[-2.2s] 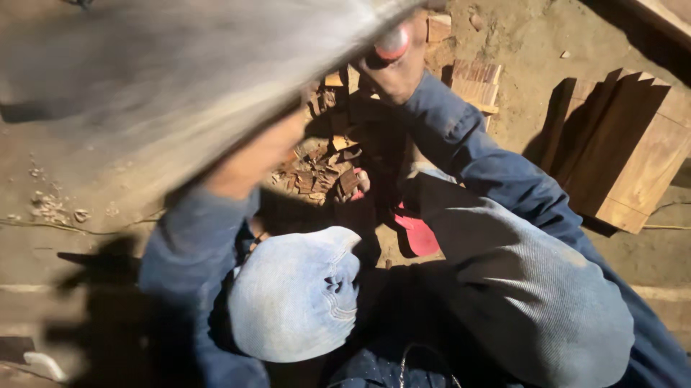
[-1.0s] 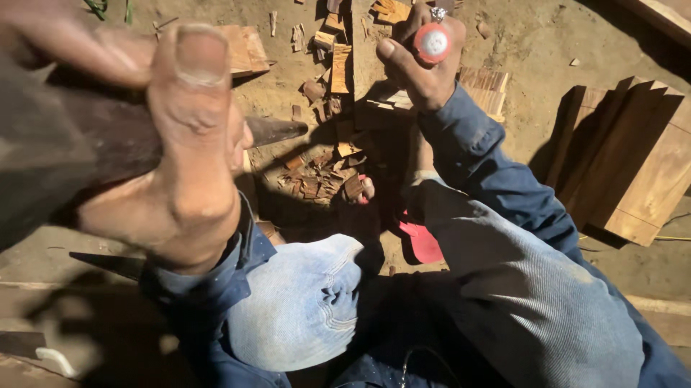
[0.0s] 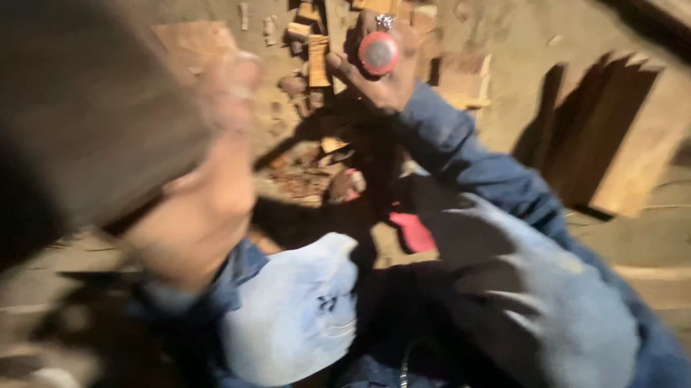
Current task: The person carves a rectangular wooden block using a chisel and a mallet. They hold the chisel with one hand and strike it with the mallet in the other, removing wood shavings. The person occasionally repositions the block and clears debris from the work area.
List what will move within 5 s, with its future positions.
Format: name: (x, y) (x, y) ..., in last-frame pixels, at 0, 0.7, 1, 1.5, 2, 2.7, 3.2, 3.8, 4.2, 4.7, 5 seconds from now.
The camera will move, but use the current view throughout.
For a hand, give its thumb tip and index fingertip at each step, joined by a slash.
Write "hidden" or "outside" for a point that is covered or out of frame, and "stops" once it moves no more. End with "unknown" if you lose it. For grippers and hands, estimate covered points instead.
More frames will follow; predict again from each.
metal adze-head mallet with dark wooden handle: (86, 119) (284, 32) outside outside (215, 58) (74, 94) (80, 96) outside (300, 53) (241, 93) outside
chisel with red-capped handle: (378, 53) (362, 56) (342, 53) (343, 55) (346, 59) (330, 181) (403, 23) (379, 44) (371, 65) (349, 68) (351, 66)
left hand: (233, 156)/(228, 132) (303, 89)/(295, 66) (6, 179)/(4, 71) (164, 94)/(164, 62) (281, 94)/(271, 93) (182, 44)/(171, 61) (204, 56)/(197, 71) (120, 113)/(137, 54) (316, 136)/(303, 128) (304, 127)/(293, 122) (224, 157)/(219, 146)
right hand: (337, 60)/(369, 57) (332, 79)/(332, 63) (327, 82)/(340, 37) (329, 91)/(326, 39) (328, 82)/(329, 39) (317, 182)/(322, 165) (351, 31)/(375, 41) (336, 65)/(367, 59) (343, 86)/(345, 67) (331, 90)/(333, 61) (342, 87)/(337, 53)

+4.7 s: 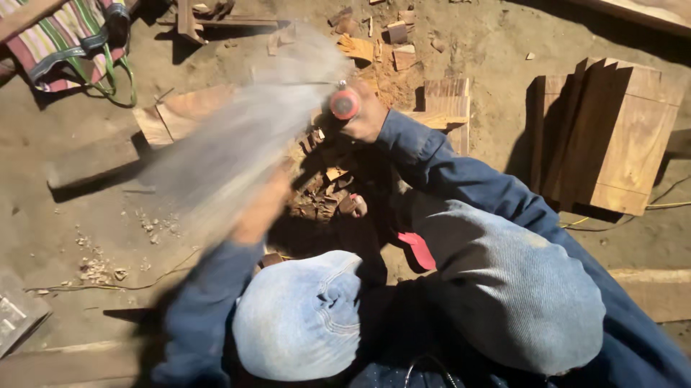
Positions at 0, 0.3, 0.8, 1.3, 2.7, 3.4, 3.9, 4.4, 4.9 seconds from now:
metal adze-head mallet with dark wooden handle: (246, 135) (69, 70) (263, 90) (313, 110) (309, 105) (249, 108) (294, 110) (303, 116) (206, 168)
chisel with red-capped handle: (344, 105) (345, 102) (345, 103) (356, 114) hidden (349, 104) (354, 114) (387, 88) (447, 43)
left hand: (299, 156)/(291, 153) (228, 183)/(226, 176) (303, 156)/(290, 155) (314, 168)/(305, 163) (323, 145)/(313, 141) (300, 172)/(288, 182) (316, 165)/(306, 164) (303, 168)/(297, 164) (280, 133)/(281, 124)
right hand: (331, 125)/(331, 101) (340, 121)/(332, 93) (336, 125)/(325, 94) (335, 133)/(331, 111) (345, 119)/(330, 97) (332, 131)/(316, 110) (341, 134)/(332, 93) (338, 131)/(324, 116) (383, 65)/(386, 63)

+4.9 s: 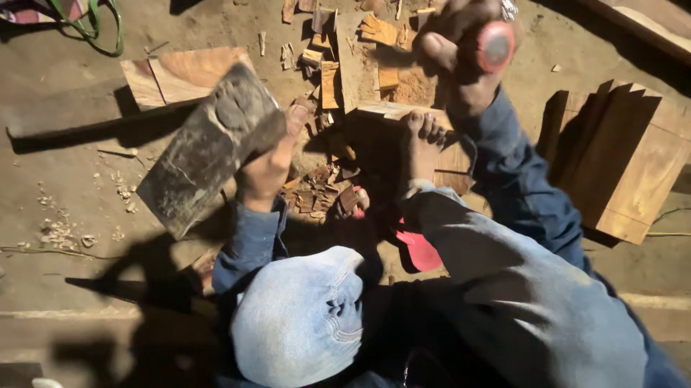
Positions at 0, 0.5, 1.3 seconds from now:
metal adze-head mallet with dark wooden handle: (211, 145) (206, 161) (199, 163)
chisel with red-capped handle: (494, 47) (439, 66) (405, 14)
left hand: (298, 117)/(299, 107) (287, 122)/(284, 116) (280, 133)/(279, 117)
right hand: (420, 59)/(423, 58) (395, 102)/(396, 100) (372, 35)/(381, 1)

